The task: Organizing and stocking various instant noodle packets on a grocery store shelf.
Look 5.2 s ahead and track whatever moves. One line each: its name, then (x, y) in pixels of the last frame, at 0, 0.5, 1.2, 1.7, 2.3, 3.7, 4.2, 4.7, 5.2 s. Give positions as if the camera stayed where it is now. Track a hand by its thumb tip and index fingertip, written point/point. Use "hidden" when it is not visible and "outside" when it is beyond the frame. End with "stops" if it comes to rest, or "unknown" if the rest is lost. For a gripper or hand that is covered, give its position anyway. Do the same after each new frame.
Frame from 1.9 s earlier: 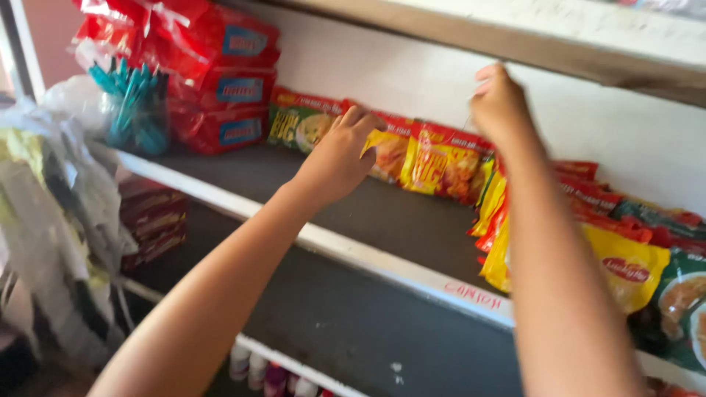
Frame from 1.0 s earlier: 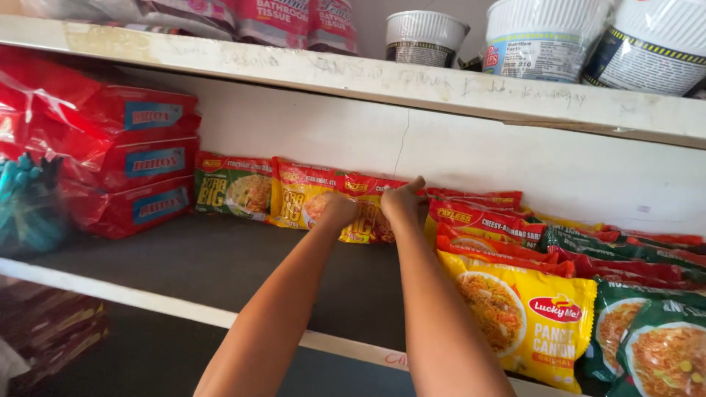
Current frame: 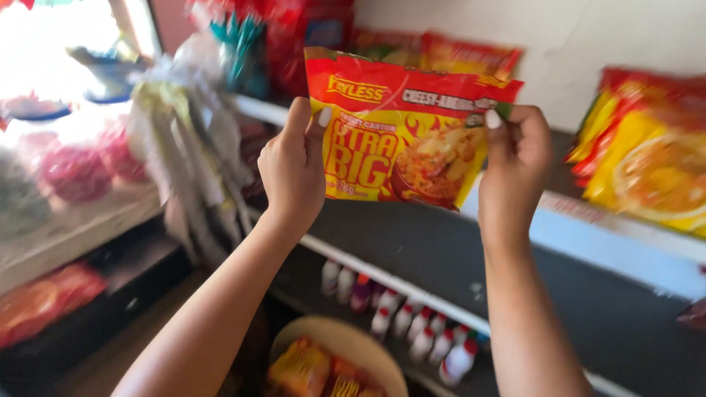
red and yellow cheesy Xtra Big noodle packet: (406, 132) (328, 289) (330, 361) (325, 376) (334, 361) hidden hidden (323, 309) (323, 309)
orange-yellow Xtra Big noodle packet: (469, 57) hidden hidden hidden hidden (439, 125) (439, 127) (448, 56) (411, 165)
left hand: (318, 118)/(312, 116) (282, 265)/(275, 270) (295, 352)/(297, 333) (297, 372)/(302, 348) (304, 358)/(307, 344) (405, 106)/(404, 104) (413, 129)/(405, 108) (397, 63)/(399, 43) (336, 165)/(343, 142)
right hand: (488, 120)/(491, 127) (385, 282)/(391, 284) (368, 389)/(367, 370) outside/(350, 395) outside/(356, 390) (479, 122)/(478, 128) (468, 128)/(467, 125) (501, 77)/(509, 62) (479, 203)/(493, 176)

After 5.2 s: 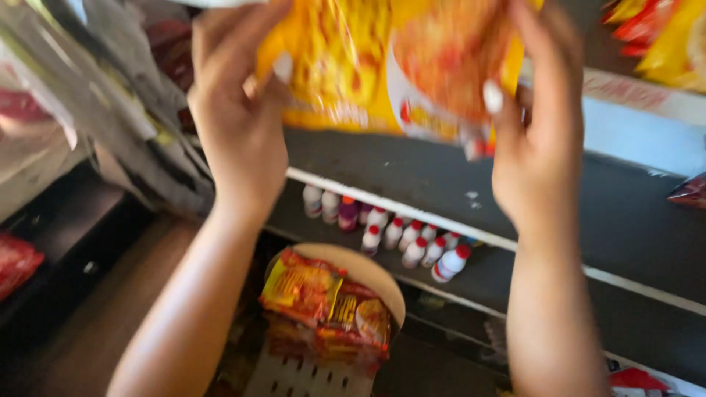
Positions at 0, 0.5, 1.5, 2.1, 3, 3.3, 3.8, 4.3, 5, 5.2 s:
orange-yellow Xtra Big noodle packet: (392, 50) (380, 285) (373, 313) (376, 308) (352, 313) stops
left hand: (279, 71)/(279, 29) (330, 301)/(337, 276) (346, 332)/(346, 302) (364, 334)/(366, 303) (302, 214)/(323, 162) outside outside (301, 7)/outside (287, 6)/(286, 5) outside
right hand: (486, 94)/(510, 48) (418, 312)/(419, 282) (402, 344)/(401, 312) (389, 336)/(396, 300) (369, 243)/(351, 216) outside outside outside outside outside

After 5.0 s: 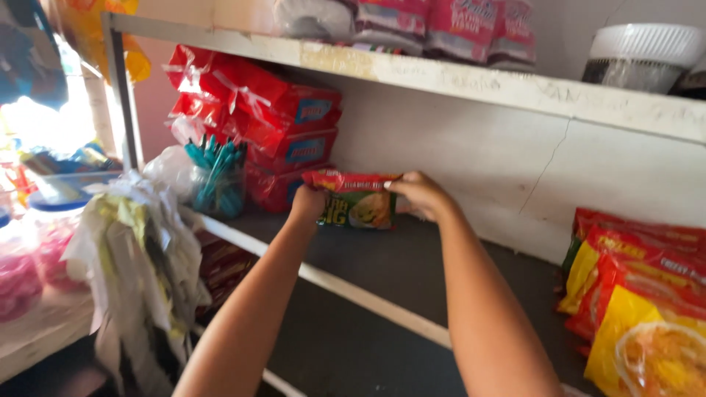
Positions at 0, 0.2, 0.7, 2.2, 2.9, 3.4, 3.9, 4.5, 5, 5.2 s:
green Xtra Big noodle packet: (355, 201) (359, 205) outside outside outside stops
yellow Lucky Me noodle packet: (651, 351) (651, 351) (651, 351) (651, 351) (651, 351) (651, 351) (651, 351) outside outside outside
left hand: (326, 189)/(326, 188) (322, 189)/(329, 187) (277, 375)/(247, 287) outside outside outside/(393, 359) (620, 377)/(588, 317) (674, 373)/(610, 297) (585, 373)/(584, 362) outside
right hand: (388, 184)/(388, 186) (403, 172)/(402, 176) (449, 352)/(439, 305) outside outside outside outside outside outside outside

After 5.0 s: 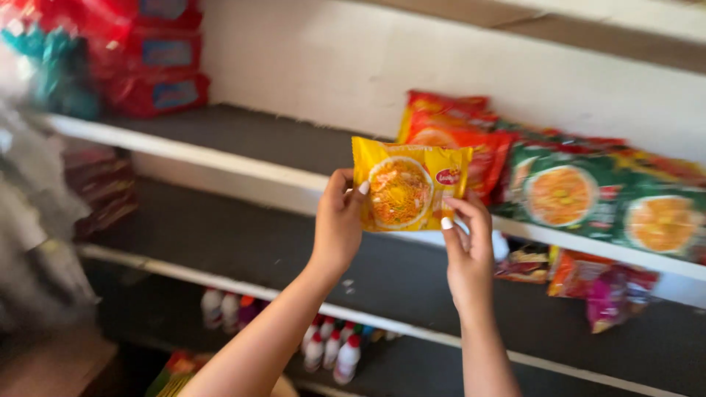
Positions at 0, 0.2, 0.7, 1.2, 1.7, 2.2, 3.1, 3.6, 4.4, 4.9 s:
yellow Lucky Me noodle packet: (410, 187) (353, 217) (208, 290) (198, 237) (217, 238) (191, 242) stops
red-orange Lucky Me noodle packet: (458, 141) (458, 141) (458, 141) (458, 141) (458, 141) (458, 141) (458, 141) (433, 171) (416, 175) (316, 182)
left hand: (365, 184)/(367, 181) (306, 216)/(309, 212) (145, 297)/(144, 304) (159, 227)/(156, 232) (193, 225)/(193, 227) (185, 224)/(182, 224) (289, 172)/(292, 159) (384, 169)/(378, 146) (370, 151)/(374, 165) (262, 153)/(259, 166)
right hand: (445, 221)/(452, 201) (391, 235)/(398, 217) (268, 277)/(269, 268) (244, 243)/(240, 237) (249, 241)/(244, 235) (258, 240)/(260, 236) (443, 192)/(445, 180) (455, 197)/(461, 182) (451, 193)/(451, 186) (380, 195)/(376, 188)

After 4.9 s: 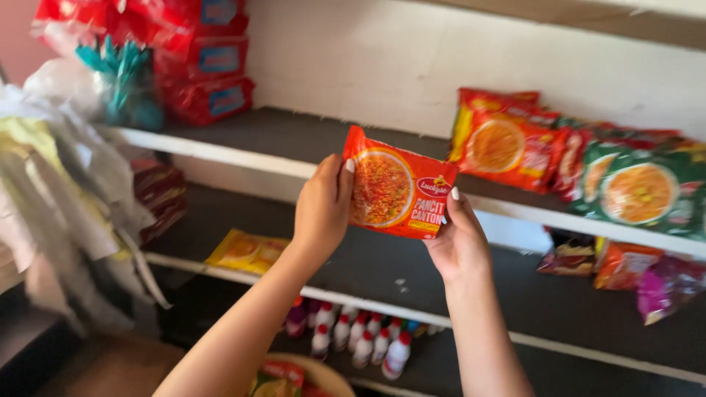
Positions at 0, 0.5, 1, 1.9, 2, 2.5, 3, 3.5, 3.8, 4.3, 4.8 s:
red-orange Lucky Me noodle packet: (397, 187) (262, 225) (246, 232) (319, 245) (317, 248) (301, 239) (295, 220) stops
red-orange Lucky Me noodle packet: (510, 149) (510, 149) (510, 149) (510, 149) (510, 149) (510, 149) (510, 149) (510, 149) (484, 145) (475, 161) (478, 152)
left hand: (349, 162)/(342, 174) (216, 209)/(222, 215) (211, 217)/(210, 222) (296, 243)/(296, 237) (296, 245)/(294, 238) (294, 245)/(288, 229) (315, 199)/(318, 185) (408, 124)/(413, 109) (442, 138)/(440, 124) (444, 145)/(430, 128) (432, 135)/(432, 134)
right hand: (457, 196)/(449, 189) (331, 224)/(327, 226) (311, 234)/(314, 236) (366, 246)/(370, 248) (363, 251)/(368, 252) (367, 243)/(371, 244) (439, 220)/(442, 209) (523, 160)/(523, 150) (517, 164)/(525, 153) (513, 166)/(524, 155) (527, 157)/(531, 148)

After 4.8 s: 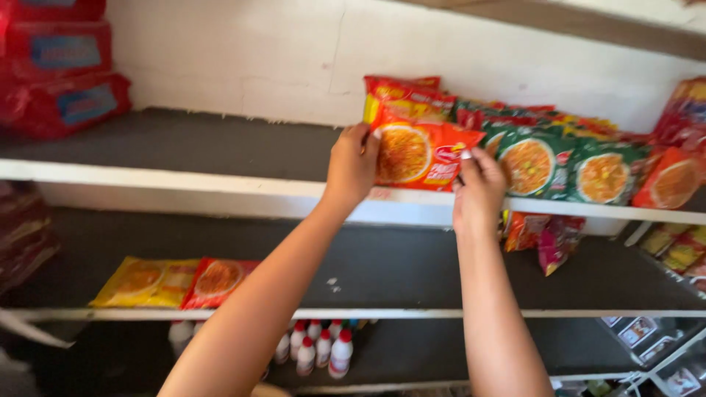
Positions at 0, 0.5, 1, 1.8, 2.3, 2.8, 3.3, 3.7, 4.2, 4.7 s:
red-orange Lucky Me noodle packet: (421, 153) (300, 231) (245, 254) (247, 266) stops
red and yellow cheesy Xtra Big noodle packet: (410, 104) (410, 104) (410, 104) (410, 104) (410, 104) (410, 104) (410, 104) (399, 133) (403, 137) (406, 126)
left hand: (372, 135)/(372, 134) (231, 210)/(228, 222) (205, 239)/(207, 248) (192, 239)/(186, 238) (245, 233)/(240, 220) (312, 149)/(313, 134) (363, 137)/(353, 116) (366, 146)/(340, 120) (364, 130)/(373, 133) (346, 121)/(342, 119)
right hand: (465, 154)/(468, 145) (376, 213)/(374, 216) (298, 243)/(298, 236) (310, 237)/(313, 233) (366, 221)/(365, 215) (460, 149)/(456, 142) (431, 166)/(436, 152) (426, 169)/(435, 157) (430, 161)/(423, 162) (443, 146)/(435, 141)

